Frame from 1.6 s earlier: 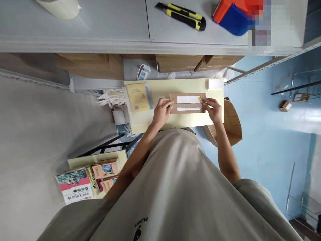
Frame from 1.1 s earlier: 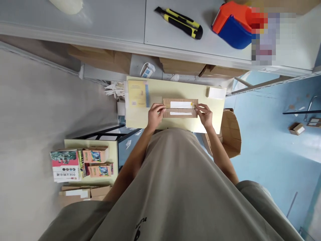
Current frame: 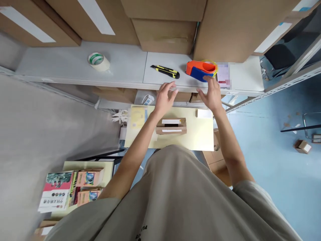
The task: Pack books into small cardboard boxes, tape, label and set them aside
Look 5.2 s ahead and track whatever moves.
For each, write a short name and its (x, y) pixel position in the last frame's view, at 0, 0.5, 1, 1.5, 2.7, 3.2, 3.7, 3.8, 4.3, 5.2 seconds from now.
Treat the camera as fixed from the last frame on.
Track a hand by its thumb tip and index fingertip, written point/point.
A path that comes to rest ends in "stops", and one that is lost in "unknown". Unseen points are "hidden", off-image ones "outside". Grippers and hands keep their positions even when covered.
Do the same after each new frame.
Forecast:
orange and blue tape dispenser: (202, 71) (200, 70) (181, 116) (169, 128) (160, 124) (154, 123) (155, 125) (155, 125) (154, 125) (176, 127)
left hand: (177, 90)/(177, 85) (184, 94)/(185, 93) (176, 128)/(174, 127) (153, 122)/(161, 122) (154, 124)/(154, 127) (161, 125)/(161, 128) (164, 126)/(162, 127) (164, 127)/(161, 126) (166, 132)/(163, 121) (164, 133)/(164, 126)
right hand: (196, 89)/(199, 79) (194, 76)/(199, 73) (176, 126)/(178, 119) (167, 138)/(173, 130) (152, 127)/(168, 127) (146, 127)/(160, 127) (148, 128)/(160, 128) (147, 128)/(160, 127) (147, 129)/(159, 129) (168, 132)/(180, 130)

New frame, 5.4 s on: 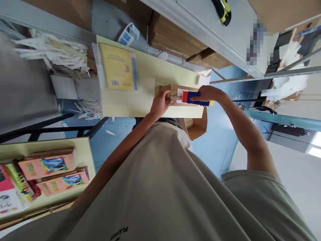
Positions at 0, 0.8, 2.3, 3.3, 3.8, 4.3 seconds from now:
small cardboard box: (178, 95) (183, 99) (178, 99) (201, 104) (186, 101) (183, 100)
orange and blue tape dispenser: (196, 98) (208, 100) (201, 104) (242, 31) (247, 40) (247, 40)
left hand: (171, 101)/(171, 93) (167, 93)/(167, 94) (163, 97)/(162, 98) (221, 70)/(227, 56) (168, 98)/(164, 99) (168, 100)/(166, 102)
right hand: (188, 103)/(198, 101) (201, 103)/(205, 103) (194, 106)/(193, 105) (232, 34)/(239, 17) (193, 100)/(194, 94) (189, 102)/(187, 99)

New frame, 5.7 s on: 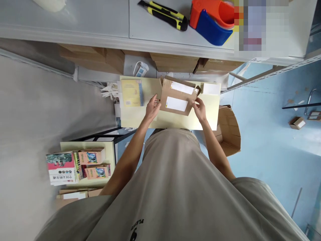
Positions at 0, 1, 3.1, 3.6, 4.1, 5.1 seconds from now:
small cardboard box: (179, 96) (176, 100) (193, 102) stops
yellow book in plastic wrap: (132, 93) (132, 93) (131, 94) (136, 90) (180, 93) (179, 98)
left hand: (159, 105)/(159, 96) (171, 112)/(171, 111) unknown
right hand: (191, 101)/(193, 97) (188, 94)/(185, 89) (130, 95)/(134, 95) (136, 96)/(142, 94) (184, 99)/(180, 95) (190, 94)/(187, 92)

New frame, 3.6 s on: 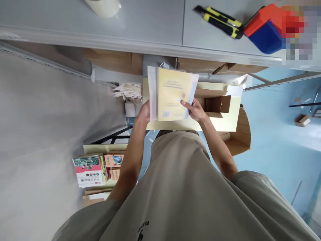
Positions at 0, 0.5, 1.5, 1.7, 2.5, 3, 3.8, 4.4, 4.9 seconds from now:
small cardboard box: (212, 103) (212, 103) (212, 103) (212, 103) (212, 103) (198, 105) (199, 101) (200, 102) (201, 104)
yellow book in plastic wrap: (174, 94) (222, 99) (212, 102) (210, 102) (203, 106) (204, 103) (203, 99) hidden hidden
left hand: (155, 92)/(161, 96) (217, 101)/(210, 101) (200, 95)/(203, 91) (201, 94)/(201, 92) (197, 108)/(197, 106) (198, 103)/(199, 103) (196, 105)/(190, 92) (188, 105)/(189, 102) (188, 104)/(189, 103)
right hand: (181, 102)/(179, 99) (224, 105)/(212, 98) (223, 97)/(217, 96) (221, 96)/(215, 96) (211, 103)/(207, 101) (216, 101)/(209, 99) (212, 104)/(213, 98) (216, 103)/(213, 101) (217, 103)/(213, 103)

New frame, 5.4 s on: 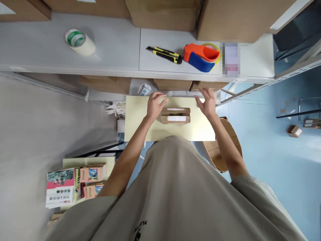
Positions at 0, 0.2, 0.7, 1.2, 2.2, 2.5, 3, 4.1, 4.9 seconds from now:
orange and blue tape dispenser: (202, 58) (201, 57) (201, 61) (178, 112) (168, 129) (172, 129) (171, 113) (171, 112) (181, 114)
left hand: (167, 99)/(167, 97) (182, 74)/(181, 71) (180, 91)/(184, 86) (171, 125)/(170, 124) (154, 121)/(157, 122) (159, 124)/(160, 125) (160, 113)/(160, 116) (166, 117)/(165, 115) (170, 121)/(171, 115)
right hand: (195, 96)/(195, 88) (195, 64)/(202, 53) (195, 69)/(202, 64) (171, 120)/(173, 117) (159, 136)/(169, 131) (160, 133)/(172, 133) (157, 117)/(169, 118) (156, 117)/(169, 116) (167, 120)/(179, 115)

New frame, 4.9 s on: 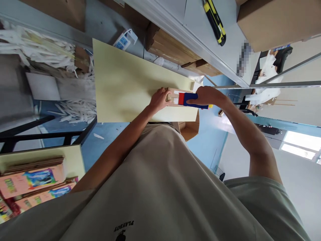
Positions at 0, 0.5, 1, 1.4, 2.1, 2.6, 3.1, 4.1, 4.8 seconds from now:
small cardboard box: (176, 98) (177, 98) (173, 99) (173, 98) (173, 97) (173, 97) (173, 97) (213, 106) (195, 101)
orange and blue tape dispenser: (194, 100) (190, 100) (184, 100) (202, 101) (205, 101) (205, 101) (192, 101) (234, 55) (227, 46)
left hand: (169, 102)/(171, 95) (167, 103)/(168, 95) (163, 93)/(160, 95) (161, 94)/(160, 96) (161, 94)/(161, 96) (161, 95)/(161, 95) (162, 94)/(161, 95) (235, 80)/(245, 68) (167, 96)/(163, 94)
right hand: (185, 105)/(195, 102) (185, 104)/(192, 101) (182, 104)/(184, 98) (200, 104)/(202, 104) (205, 105)/(207, 106) (205, 105)/(209, 105) (192, 103)/(192, 101) (234, 68)/(232, 62) (198, 98)/(197, 92)

